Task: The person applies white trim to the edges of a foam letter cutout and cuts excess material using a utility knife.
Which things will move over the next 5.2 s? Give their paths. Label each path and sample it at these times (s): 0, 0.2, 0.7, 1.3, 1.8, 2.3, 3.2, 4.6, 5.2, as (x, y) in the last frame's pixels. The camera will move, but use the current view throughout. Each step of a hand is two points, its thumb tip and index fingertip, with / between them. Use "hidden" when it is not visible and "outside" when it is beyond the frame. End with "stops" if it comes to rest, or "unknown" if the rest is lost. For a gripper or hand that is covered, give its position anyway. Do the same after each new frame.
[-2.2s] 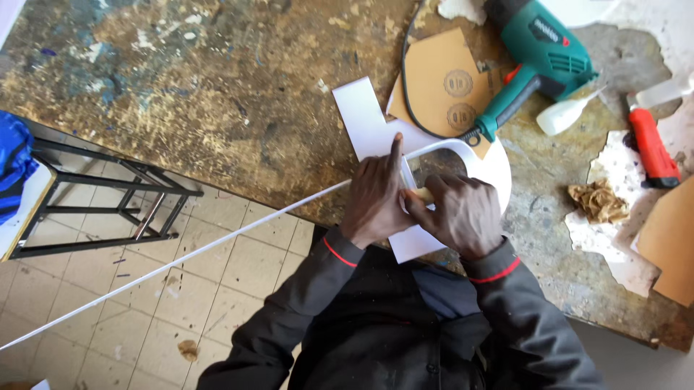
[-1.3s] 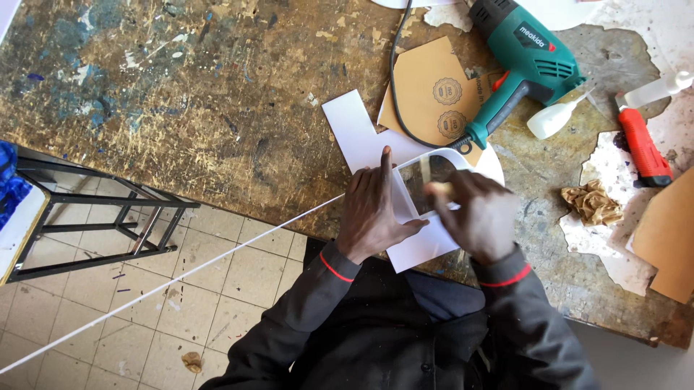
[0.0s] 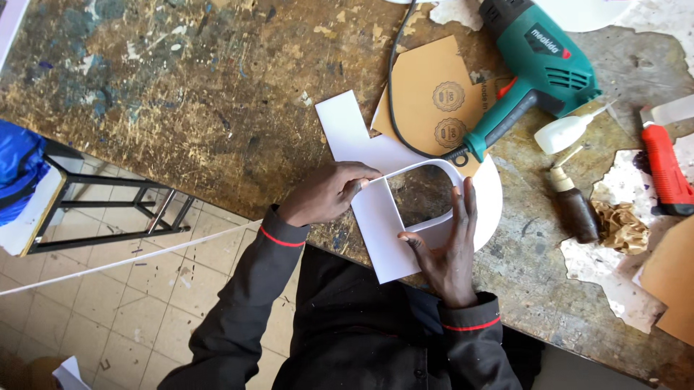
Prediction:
white foam letter P: (377, 193) (377, 193) (377, 193) (377, 193) (377, 193) (377, 193) (380, 194) (398, 188) (384, 187)
long white trim strip: (260, 222) (258, 222) (256, 225) (259, 209) (267, 210) (277, 227) (285, 204) (317, 184) (303, 183)
left hand: (366, 181)/(382, 176) (365, 181)/(381, 176) (362, 186)/(382, 178) (353, 190)/(382, 175) (351, 194)/(381, 178) (358, 190)/(381, 178) (380, 209)/(385, 176) (409, 247)/(413, 172) (397, 249)/(400, 169)
right hand: (398, 234)/(458, 186) (398, 234)/(456, 185) (399, 232)/(454, 186) (400, 233)/(454, 185) (398, 233)/(454, 185) (399, 235)/(454, 188) (394, 236)/(455, 195) (482, 204)/(474, 194) (476, 202)/(470, 191)

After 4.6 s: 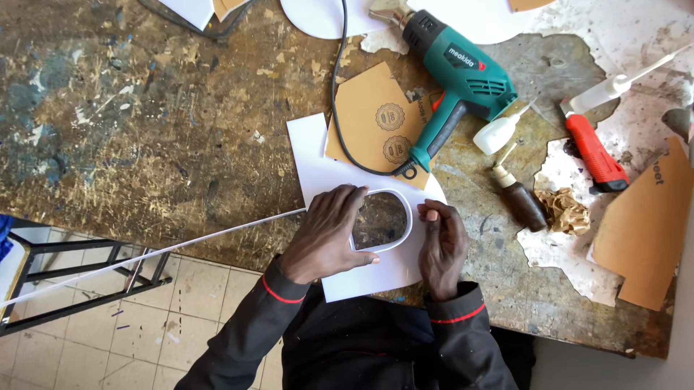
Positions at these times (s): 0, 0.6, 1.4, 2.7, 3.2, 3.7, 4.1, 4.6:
white foam letter P: (356, 208) (343, 208) (327, 231) (324, 250) (328, 238) (325, 237) (332, 232) (355, 213)
long white trim strip: (276, 217) (263, 218) (247, 253) (240, 271) (248, 264) (243, 264) (250, 268) (280, 257)
sheet offcut with stamped brown backing and white face: (376, 119) (376, 119) (364, 142) (372, 184) (491, 88) (515, 4) stops
left hand: (375, 263)/(367, 190) (364, 267)/(354, 189) (338, 291)/(334, 218) (339, 305)/(324, 229) (347, 291)/(326, 216) (355, 291)/(331, 216) (369, 275)/(334, 206) (390, 245)/(352, 183)
right hand: (435, 210)/(427, 202) (429, 209)/(423, 199) (393, 218)/(394, 198) (445, 240)/(434, 228) (575, 143)/(571, 131) (517, 121)/(542, 98) (405, 224)/(408, 194) (419, 181)/(409, 166)

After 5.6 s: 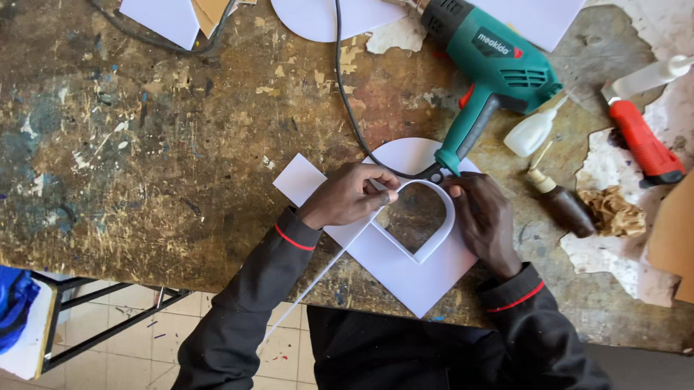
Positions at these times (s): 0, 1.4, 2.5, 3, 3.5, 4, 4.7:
long white trim strip: (331, 263) (357, 241) (365, 236) (312, 310) (312, 310) (312, 310) (342, 254)
yellow and black utility knife: hidden hidden (42, 230) (42, 230) (307, 119) (386, 243) (405, 336)
left hand: (392, 195)/(399, 185) (365, 233)/(365, 231) (364, 228)/(367, 223) (336, 237)/(343, 222) (323, 145)/(336, 111) (395, 226)/(388, 199) (347, 256)/(351, 238)
right hand: (454, 189)/(444, 182) (461, 192)/(453, 192) (466, 213)/(459, 205) (465, 221)/(457, 217) (466, 222)/(457, 218) (423, 258)/(427, 224) (394, 287)/(399, 266)

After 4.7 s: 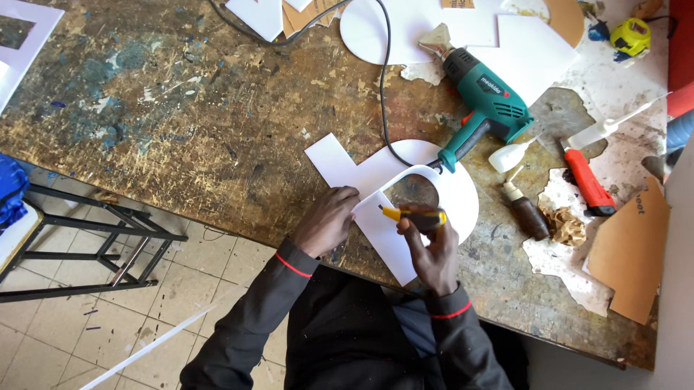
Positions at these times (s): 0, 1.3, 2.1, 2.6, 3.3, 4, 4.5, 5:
long white trim strip: (352, 210) (358, 206) (301, 244) (295, 245) (295, 238) (298, 240) (297, 244) (294, 249)
yellow and black utility knife: (414, 217) (407, 225) (367, 192) (346, 174) (362, 177) (359, 164) (353, 151) (386, 175)
left hand: (354, 217)/(361, 202) (349, 217)/(358, 204) (360, 217)/(364, 206) (360, 216)/(364, 198) (360, 204)/(367, 195) (362, 209)/(366, 200) (362, 207)/(367, 201) (356, 218)/(364, 200)
right hand: (399, 221)/(406, 205) (394, 233)/(399, 223) (379, 208)/(380, 203) (373, 201)/(379, 197) (375, 203)/(383, 198) (374, 192)/(378, 187) (377, 179)/(378, 174) (404, 204)/(414, 202)

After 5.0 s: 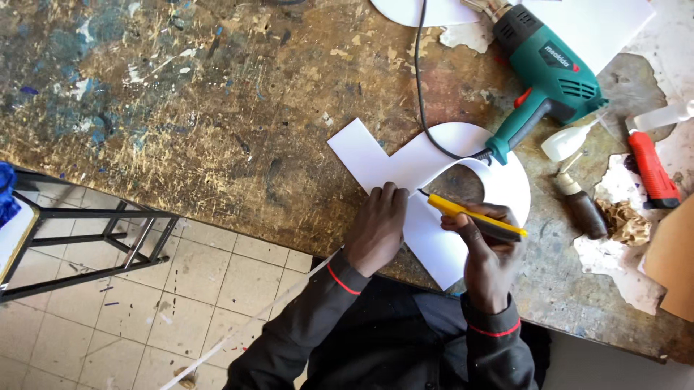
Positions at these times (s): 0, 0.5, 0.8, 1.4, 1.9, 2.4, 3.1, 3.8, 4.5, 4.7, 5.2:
long white trim strip: (327, 260) (402, 199) (405, 197) (323, 263) (327, 261) (333, 258) (325, 257) (339, 257) (349, 253) stops
yellow and black utility knife: (475, 218) (491, 218) (463, 231) (443, 218) (435, 211) (451, 204) (461, 234) (455, 237) (457, 257) (460, 258) (462, 250)
left hand: (392, 220)/(403, 201) (398, 212)/(404, 206) (408, 208)/(407, 203) (406, 207)/(407, 197) (403, 209)/(405, 200) (399, 213)/(404, 202) (395, 214)/(402, 201) (419, 211)/(420, 191) (458, 242)/(457, 226) (455, 241)/(456, 232) (459, 245)/(457, 244)
right hand: (459, 215)/(469, 212) (497, 219)/(488, 210) (451, 237)/(457, 225) (429, 216)/(439, 209) (421, 208)/(429, 204) (442, 194)/(438, 191) (453, 239)/(456, 227) (468, 252)/(462, 233) (456, 256)/(444, 232) (459, 257)/(445, 237) (458, 252)/(440, 258)

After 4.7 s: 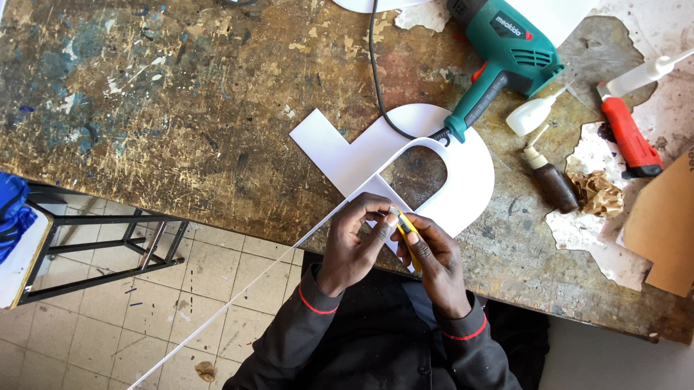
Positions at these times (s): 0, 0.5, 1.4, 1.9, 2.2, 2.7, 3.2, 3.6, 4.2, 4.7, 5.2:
long white trim strip: (304, 238) (304, 238) (304, 238) (304, 238) (304, 238) (304, 238) (304, 238) (304, 238) (304, 238) (364, 188) (284, 252)
yellow and black utility knife: (408, 236) (411, 229) (404, 227) (406, 231) (408, 234) (418, 239) (410, 248) (409, 262) (447, 239) (392, 186) (382, 187)
left hand: (393, 218)/(397, 210) (400, 222)/(401, 222) (389, 215)/(392, 216) (392, 218)/(391, 222) (393, 220)/(390, 227) (401, 225)/(396, 231) (397, 229)/(399, 222) (394, 227)/(404, 225) (382, 227)/(406, 224) (362, 193)/(368, 187) (361, 191)/(361, 187)
right hand: (412, 236)/(401, 217) (410, 231)/(397, 239) (407, 232)/(391, 230) (407, 237)/(391, 229) (408, 239)/(394, 231) (406, 240)/(405, 244) (414, 237)/(391, 228) (409, 237)/(392, 263) (446, 252)/(436, 227) (378, 192)/(394, 185) (370, 190)/(374, 181)

